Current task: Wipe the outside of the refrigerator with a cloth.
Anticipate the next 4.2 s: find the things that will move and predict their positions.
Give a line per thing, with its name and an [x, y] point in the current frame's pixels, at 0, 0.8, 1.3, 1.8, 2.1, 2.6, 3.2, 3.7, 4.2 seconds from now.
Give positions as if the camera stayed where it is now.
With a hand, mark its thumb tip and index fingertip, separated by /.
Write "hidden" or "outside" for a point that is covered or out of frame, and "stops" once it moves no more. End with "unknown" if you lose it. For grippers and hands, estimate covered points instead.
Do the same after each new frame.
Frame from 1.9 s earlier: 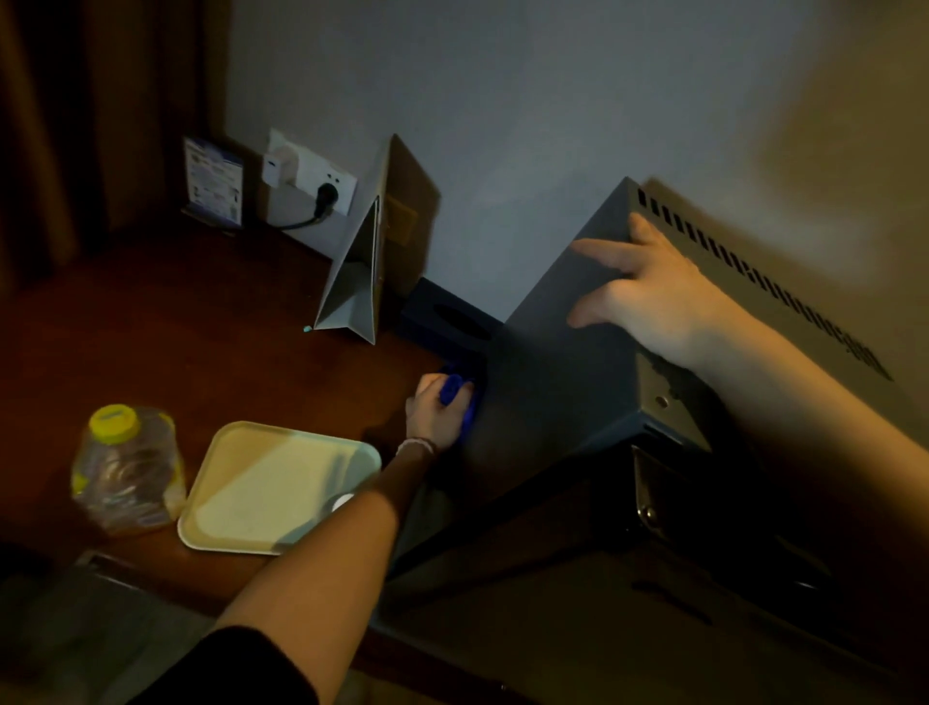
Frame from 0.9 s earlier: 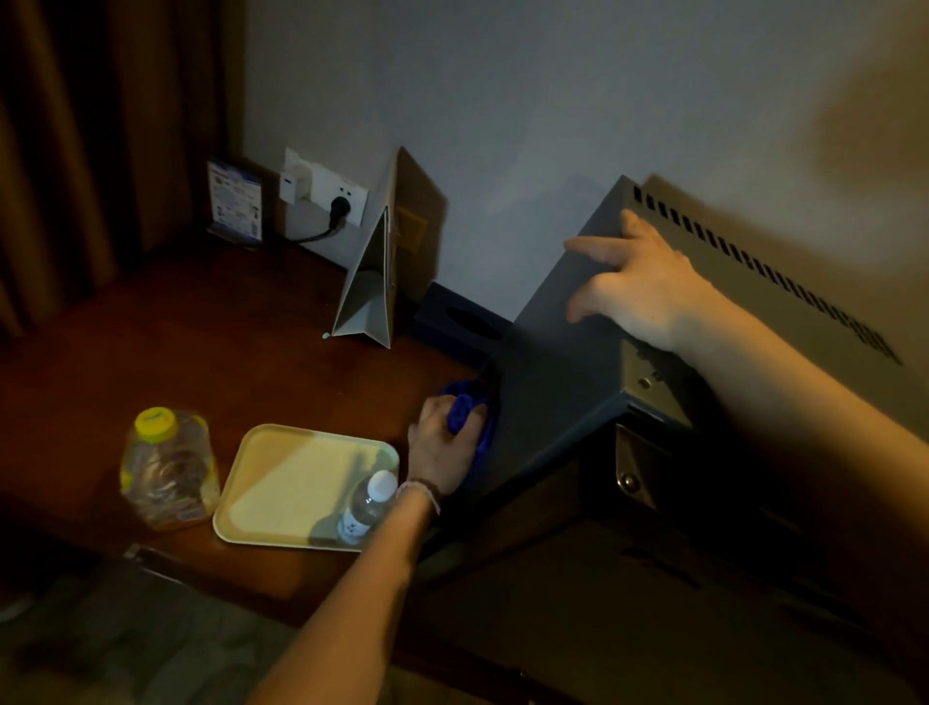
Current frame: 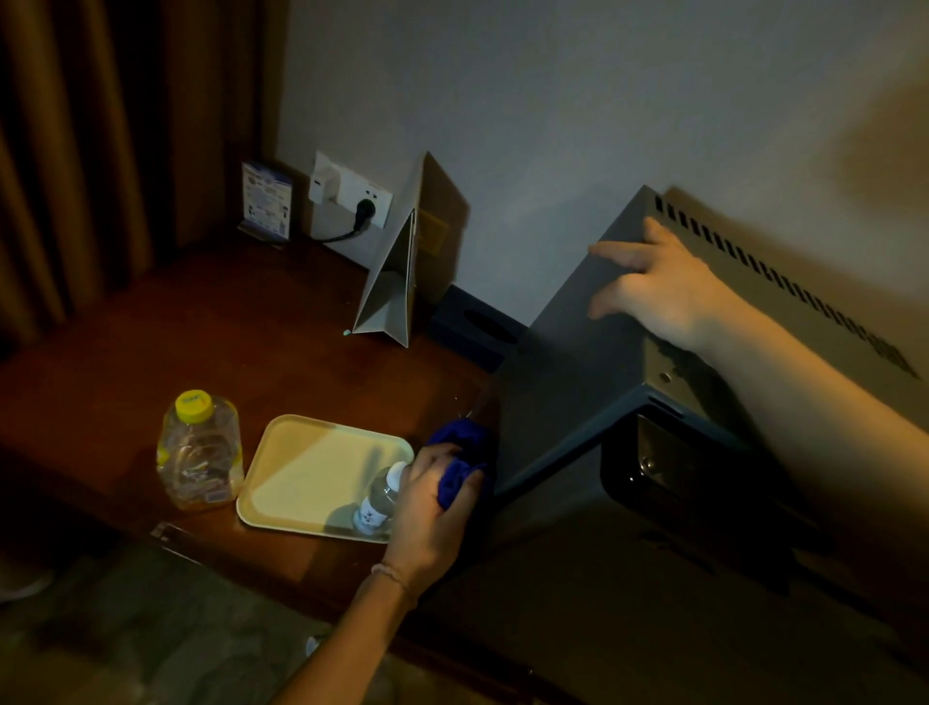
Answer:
blue cloth: [459, 462] [511, 354] [492, 385] [479, 411] [467, 430] [466, 439] [483, 451] [453, 509] [438, 531]
left hand: [477, 474]/[480, 475] [521, 341]/[517, 352] [496, 373]/[491, 382] [486, 396]/[473, 402] [483, 414]/[467, 422] [481, 425]/[458, 423] [505, 439]/[504, 450] [471, 503]/[475, 503] [456, 517]/[458, 514]

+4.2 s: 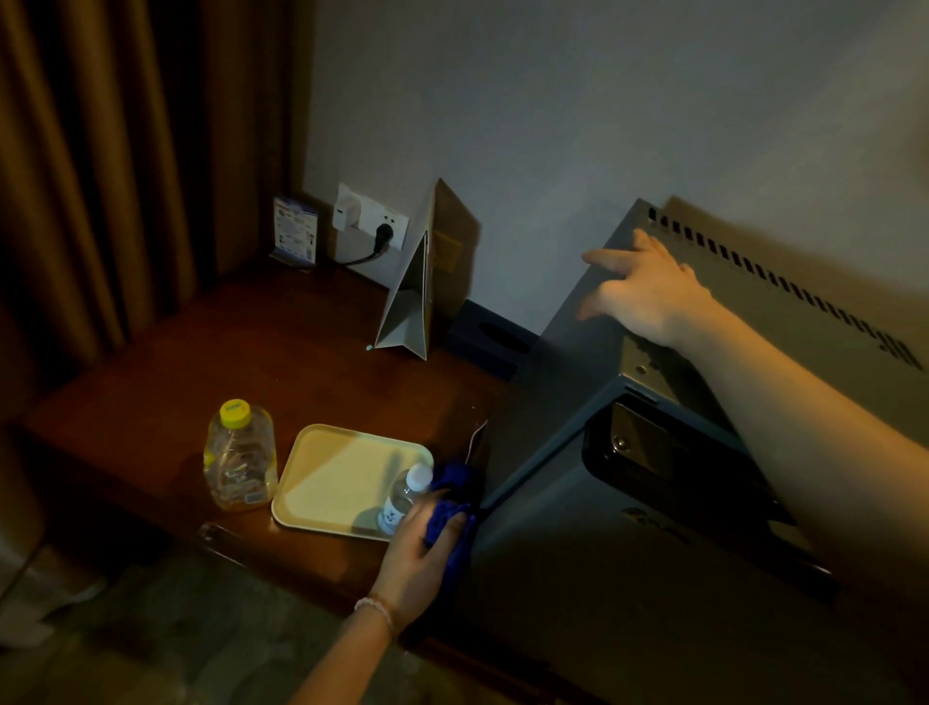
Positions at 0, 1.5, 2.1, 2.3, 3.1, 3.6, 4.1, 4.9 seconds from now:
blue cloth: [451, 523] [535, 394] [529, 364] [504, 398] [553, 364] [543, 337] [497, 426] [495, 424]
left hand: [468, 509]/[470, 508] [564, 364]/[572, 360] [551, 332]/[548, 344] [525, 371]/[524, 378] [583, 328]/[594, 327] [566, 307]/[570, 319] [508, 410]/[506, 420] [538, 426]/[538, 436]
right hand: [578, 305]/[582, 247] [581, 259]/[585, 242] [580, 259]/[588, 239] [578, 261]/[589, 240] [593, 243]/[591, 238] [584, 247]/[596, 231] [582, 252]/[594, 236] [618, 381]/[628, 319]

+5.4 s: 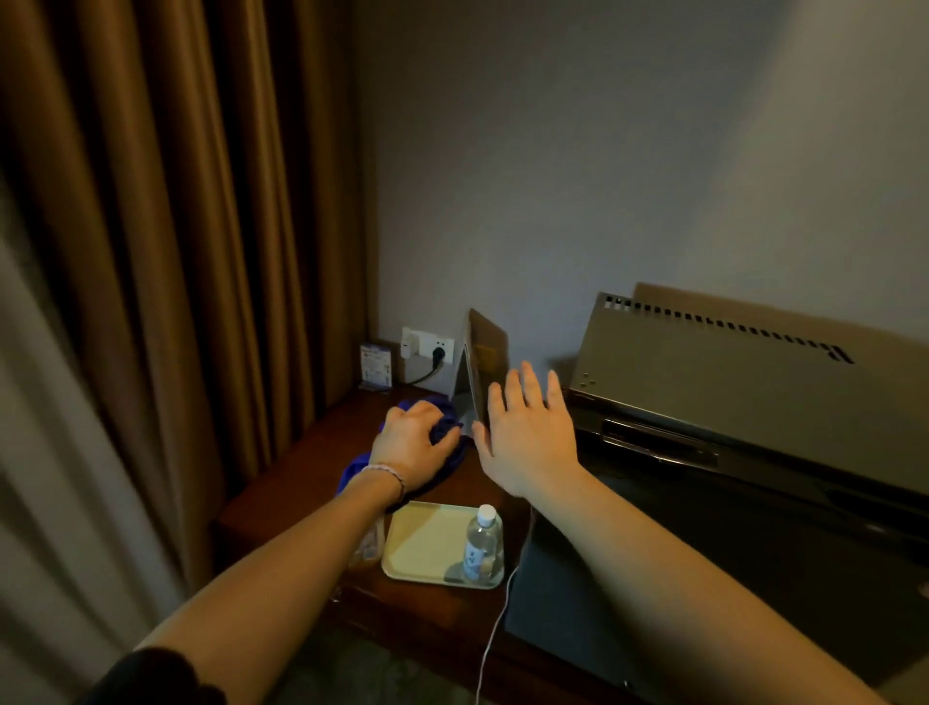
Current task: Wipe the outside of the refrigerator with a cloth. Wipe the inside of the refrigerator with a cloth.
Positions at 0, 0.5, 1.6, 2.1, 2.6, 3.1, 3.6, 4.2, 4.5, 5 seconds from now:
blue cloth: [406, 443] [347, 432] [355, 471] [336, 478] stops
mini refrigerator door: [711, 567] [711, 567] [711, 567] [711, 567] [711, 567] [707, 579] [710, 582] outside outside outside
left hand: [456, 427]/[445, 427] [386, 408]/[377, 405] [384, 446]/[385, 447] [419, 460]/[417, 448] [477, 529]/[466, 510] [486, 546]/[476, 522] [429, 573]/[421, 539] [525, 649]/[506, 609] outside/[600, 670] outside
right hand: [471, 418]/[490, 376] [401, 422]/[419, 396] [436, 485]/[460, 469] [457, 503]/[483, 475] [545, 466]/[562, 419] [567, 461]/[613, 440] [554, 451]/[606, 447] [642, 667]/[733, 673] outside outside

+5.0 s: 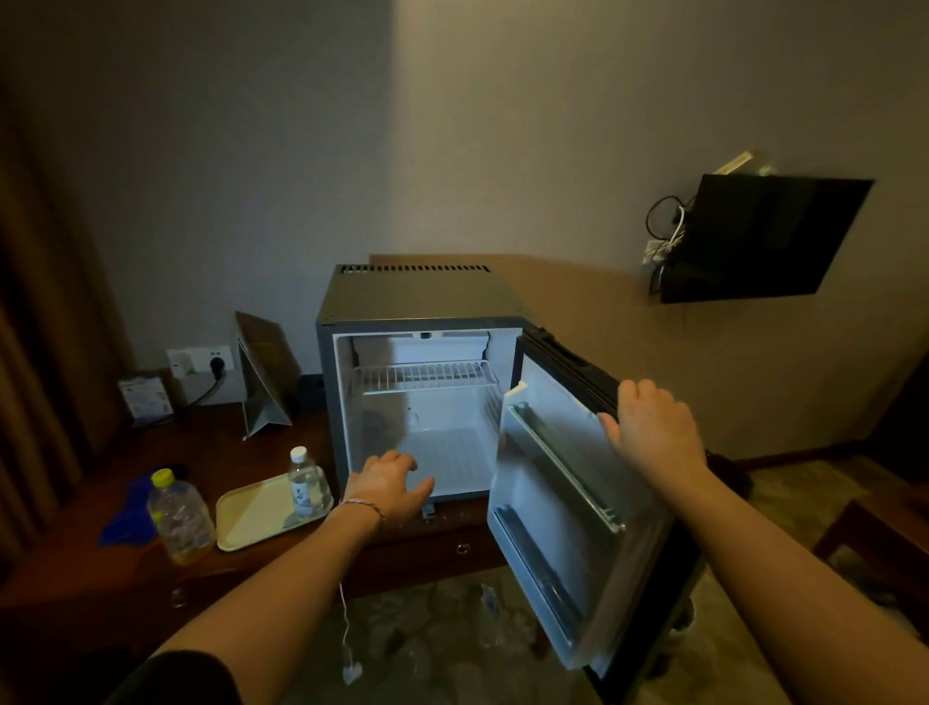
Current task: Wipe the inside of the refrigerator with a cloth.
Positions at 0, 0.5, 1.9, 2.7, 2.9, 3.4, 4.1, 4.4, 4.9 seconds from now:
blue cloth: [133, 513] [133, 513] [153, 513] [136, 491] [109, 428] [215, 399] [409, 442] [402, 468] [397, 490]
mini refrigerator door: [595, 516] [606, 512] hidden hidden hidden hidden [562, 456] stops
left hand: [433, 477]/[414, 465] [406, 480]/[383, 471] [85, 520]/[54, 525] [63, 488]/[29, 497] [60, 451]/[22, 457] [149, 401]/[122, 400] [356, 425]/[321, 416] [362, 435]/[329, 423] [351, 457]/[330, 437]
right hand: [595, 411]/[622, 402] [511, 424]/[534, 399] [119, 504]/[120, 474] [116, 457]/[115, 451] [107, 408]/[107, 394] [211, 372]/[219, 356] [413, 424]/[413, 410] [401, 459]/[402, 448] [370, 502]/[377, 467]

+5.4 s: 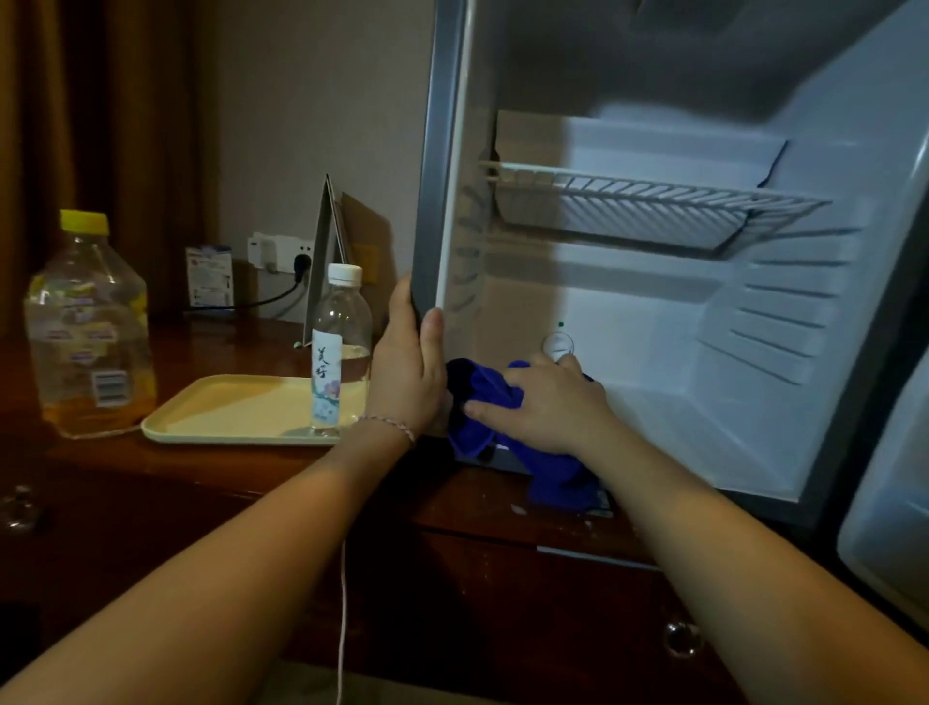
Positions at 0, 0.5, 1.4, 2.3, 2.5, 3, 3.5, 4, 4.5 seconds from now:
blue cloth: [520, 433] [510, 384] [516, 435] [582, 393] [588, 406] [533, 442] [535, 446] [525, 443] [604, 460]
right hand: [462, 406]/[499, 414] [467, 368]/[496, 368] [462, 403]/[507, 417] [556, 378]/[575, 389] [554, 388]/[581, 403] [477, 408]/[518, 427] [482, 413]/[520, 431] [469, 412]/[513, 426] [557, 419]/[588, 444]

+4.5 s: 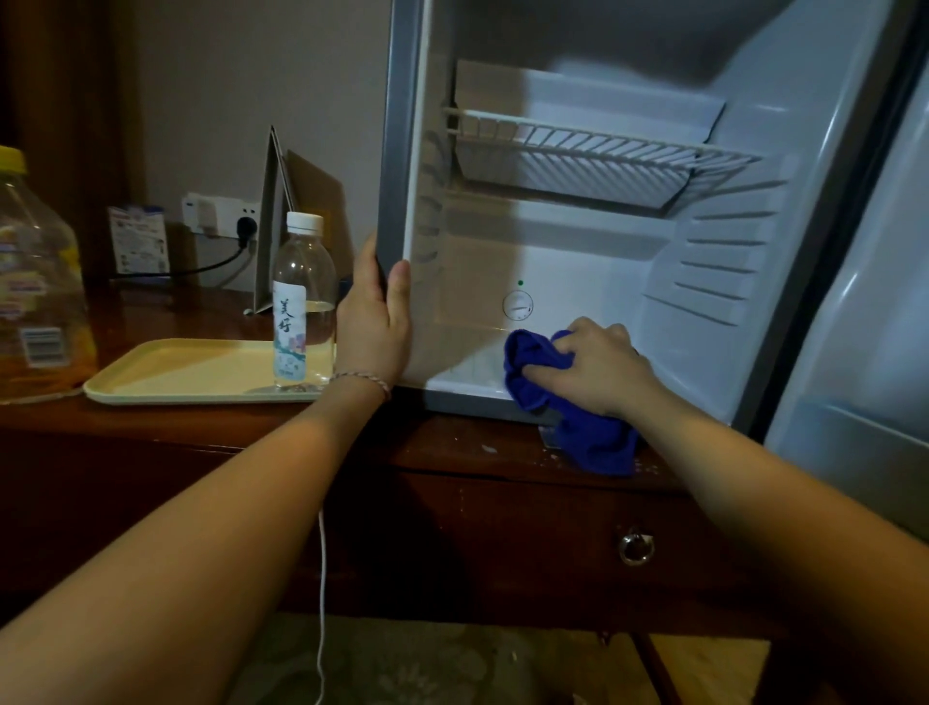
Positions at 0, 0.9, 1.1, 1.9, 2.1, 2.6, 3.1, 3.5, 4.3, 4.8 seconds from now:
blue cloth: [566, 401] [541, 357] [541, 346] [606, 386] [612, 402] [480, 376] [430, 333] [436, 312] [433, 326] [439, 296]
left hand: [398, 263]/[370, 227] [396, 265]/[368, 236] [397, 266]/[365, 236] [398, 265]/[373, 231] [398, 264]/[377, 232] [386, 268]/[384, 239] [391, 264]/[390, 243] [389, 265]/[400, 255] [384, 266]/[387, 247] [378, 271]/[380, 257]
right hand: [523, 366]/[552, 388] [506, 341]/[540, 360] [511, 333]/[537, 349] [578, 359]/[595, 370] [576, 369]/[600, 387] [442, 327]/[471, 356] [433, 239]/[431, 263] [445, 218]/[448, 221] [453, 234]/[432, 245] [456, 214]/[449, 221]

